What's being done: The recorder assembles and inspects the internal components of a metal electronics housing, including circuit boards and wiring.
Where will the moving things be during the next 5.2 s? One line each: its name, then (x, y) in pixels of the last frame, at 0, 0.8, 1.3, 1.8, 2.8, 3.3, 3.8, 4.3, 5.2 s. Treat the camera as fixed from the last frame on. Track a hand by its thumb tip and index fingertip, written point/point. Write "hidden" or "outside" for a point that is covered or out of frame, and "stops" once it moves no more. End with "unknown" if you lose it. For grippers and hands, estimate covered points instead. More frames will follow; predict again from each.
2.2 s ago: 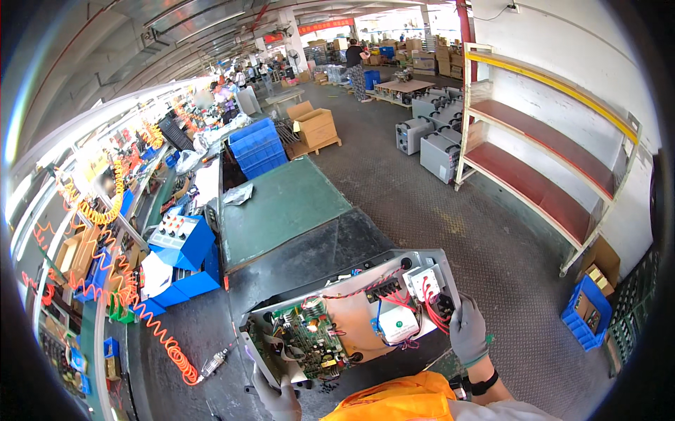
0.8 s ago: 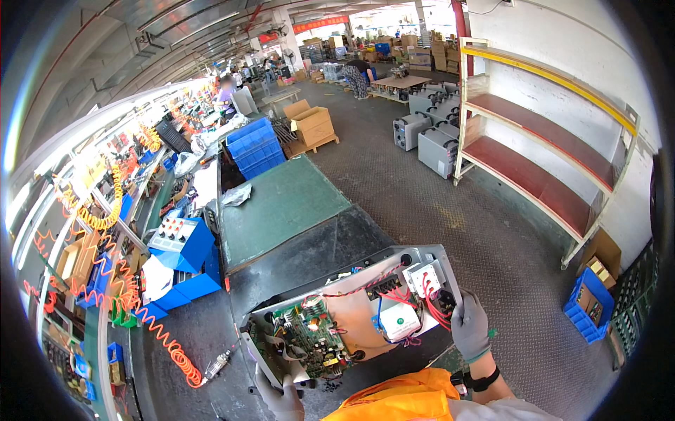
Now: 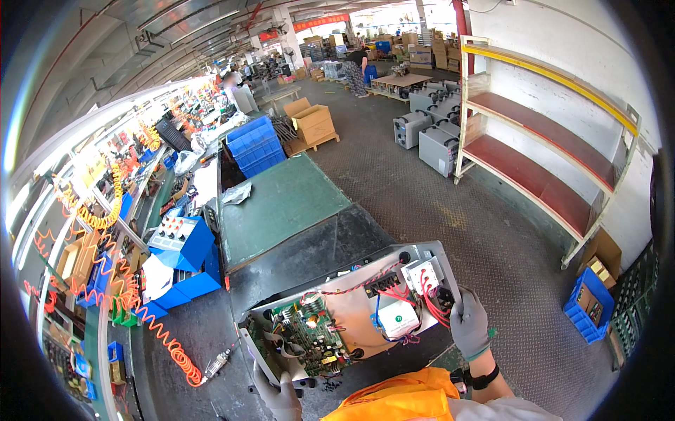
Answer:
open metal electronics housing: (346, 316) (346, 315) (346, 315) (346, 316) (346, 316) (349, 315) (360, 316) (349, 313) (351, 318)
left hand: (287, 375)/(263, 360) (286, 375)/(261, 359) (286, 375)/(261, 360) (286, 375)/(262, 359) (285, 375)/(263, 360) (287, 374)/(264, 359) (295, 372)/(267, 357) (298, 363)/(268, 349) (291, 378)/(266, 359)
right hand: (459, 305)/(457, 289) (459, 305)/(457, 288) (458, 305)/(457, 288) (458, 305)/(457, 289) (460, 304)/(458, 288) (461, 305)/(460, 289) (468, 295)/(474, 280) (466, 286)/(476, 268) (463, 305)/(463, 287)

